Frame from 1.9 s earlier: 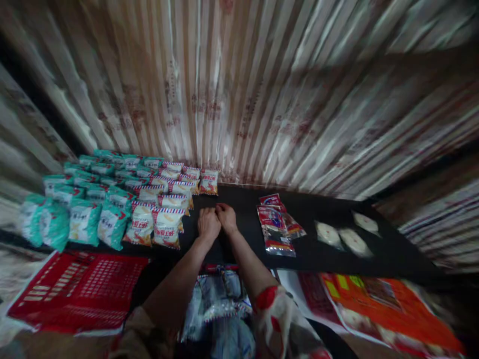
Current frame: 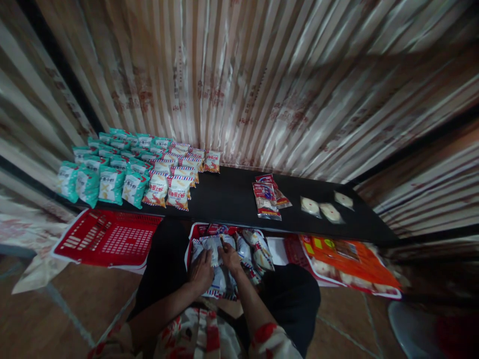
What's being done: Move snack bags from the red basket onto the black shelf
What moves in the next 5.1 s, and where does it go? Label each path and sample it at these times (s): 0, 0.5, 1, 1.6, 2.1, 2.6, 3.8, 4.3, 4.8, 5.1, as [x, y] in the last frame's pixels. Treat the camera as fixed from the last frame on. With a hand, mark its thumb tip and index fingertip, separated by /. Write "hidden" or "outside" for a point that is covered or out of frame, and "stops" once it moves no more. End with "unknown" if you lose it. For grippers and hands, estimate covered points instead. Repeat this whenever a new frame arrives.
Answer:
white snack bag with striped edges: [214, 250] [215, 251] [221, 257] [224, 258] [229, 259] [227, 253] [215, 247] [218, 238] [217, 226] [213, 214]
left hand: [210, 270]/[211, 252] [208, 262]/[209, 249] [215, 267]/[218, 251] [217, 261]/[219, 248] [218, 252]/[219, 236] [220, 246]/[217, 235] [212, 232]/[209, 221] [216, 235]/[213, 228] [215, 226]/[212, 220] [210, 216]/[208, 211]
right hand: [220, 248]/[219, 246] [217, 249]/[218, 244] [224, 250]/[223, 246] [226, 251]/[223, 253] [227, 255]/[222, 251] [218, 258]/[222, 258] [220, 245]/[217, 240] [224, 235]/[220, 232] [224, 223]/[219, 220] [221, 221]/[218, 217]

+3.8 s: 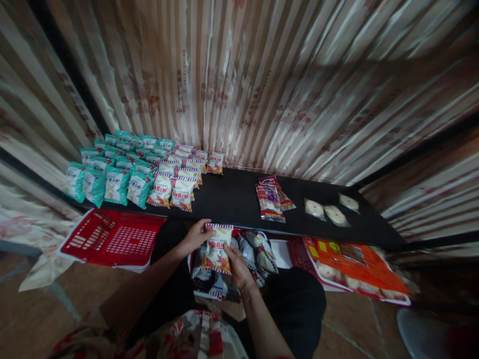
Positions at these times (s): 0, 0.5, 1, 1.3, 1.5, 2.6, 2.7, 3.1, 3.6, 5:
white snack bag with striped edges: [218, 248] [221, 239] [220, 227] [216, 216] [216, 212] [219, 187] [219, 186] [221, 178] [219, 172] [217, 167]
left hand: [215, 233]/[212, 222] [219, 236]/[216, 229] [218, 227]/[215, 221] [213, 217]/[211, 212] [214, 214]/[211, 208] [213, 190]/[211, 187] [213, 189]/[211, 185] [213, 187]/[213, 180] [214, 185]/[213, 177] [213, 186]/[214, 176]
right hand: [223, 246]/[220, 241] [227, 236]/[223, 233] [227, 224]/[222, 221] [224, 222]/[221, 218] [223, 217]/[221, 215] [222, 191]/[221, 193] [222, 190]/[221, 192] [222, 182]/[221, 185] [221, 177]/[220, 178] [218, 172]/[219, 169]

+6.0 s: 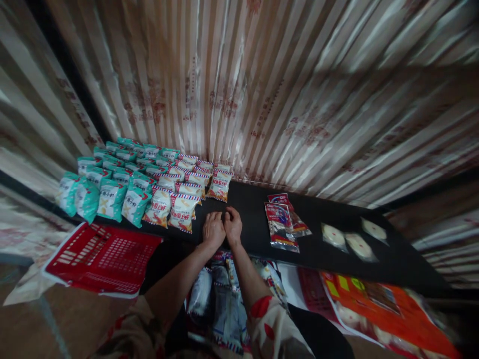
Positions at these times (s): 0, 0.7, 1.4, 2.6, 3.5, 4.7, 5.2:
white snack bag with striped edges: [227, 314] [227, 314] [222, 296] [221, 304] [217, 294] [220, 291] [219, 278]
left hand: [220, 220]/[222, 214] [225, 265]/[230, 261] [224, 327]/[230, 306] [219, 347]/[224, 302] [216, 303]/[221, 285] [220, 281]/[221, 277] [218, 266]/[220, 263]
right hand: [228, 213]/[226, 209] [232, 255]/[226, 247] [241, 305]/[234, 296] [233, 306]/[229, 296] [228, 294]/[220, 281] [230, 290]/[225, 293] [233, 276]/[224, 283]

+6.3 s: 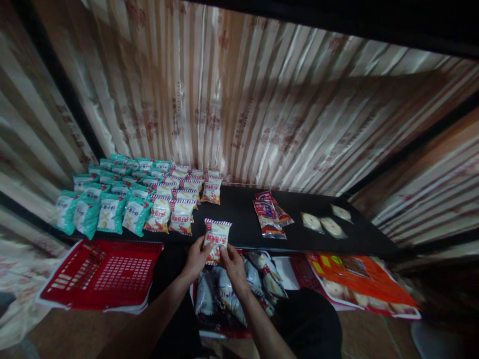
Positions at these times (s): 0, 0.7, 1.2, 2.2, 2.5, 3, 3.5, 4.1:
white snack bag with striped edges: [216, 240] [216, 220] [217, 209] [215, 196] stops
left hand: [213, 243]/[211, 237] [211, 223]/[210, 221] [210, 215]/[208, 209] [209, 214]/[207, 203] [209, 215]/[207, 203] [209, 216]/[207, 204] [210, 219]/[207, 204] [215, 238]/[218, 231]
right hand: [223, 247]/[218, 244] [219, 228]/[218, 224] [218, 217]/[218, 215] [216, 203]/[216, 200] [216, 203]/[217, 199] unknown

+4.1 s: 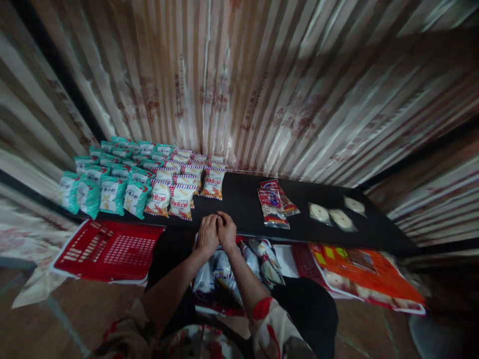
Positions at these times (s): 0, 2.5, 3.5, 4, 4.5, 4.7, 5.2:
white snack bag with striped edges: [203, 277] [220, 269] [231, 280] [230, 269] [228, 264] [224, 262] [215, 261]
left hand: [216, 225]/[219, 218] [212, 280]/[215, 262] [220, 284]/[228, 266] [220, 267]/[223, 257] [222, 256]/[218, 248] [220, 253]/[217, 246] [214, 247]/[213, 243]
right hand: [221, 218]/[217, 214] [226, 263]/[225, 262] unknown

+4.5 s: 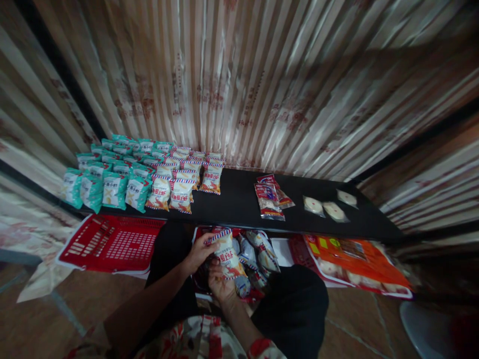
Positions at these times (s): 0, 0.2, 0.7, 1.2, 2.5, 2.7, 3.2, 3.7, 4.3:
white snack bag with striped edges: [227, 255] [222, 254] [214, 253] [215, 242] [215, 215] [215, 211] [214, 201] [215, 191] [211, 185]
left hand: [220, 245]/[217, 238] [219, 242]/[215, 236] [213, 238]/[211, 235] [214, 227]/[206, 217] [209, 217]/[207, 212] [209, 215]/[207, 209] [207, 207]/[206, 201] [209, 211]/[206, 197] [208, 208]/[206, 195]

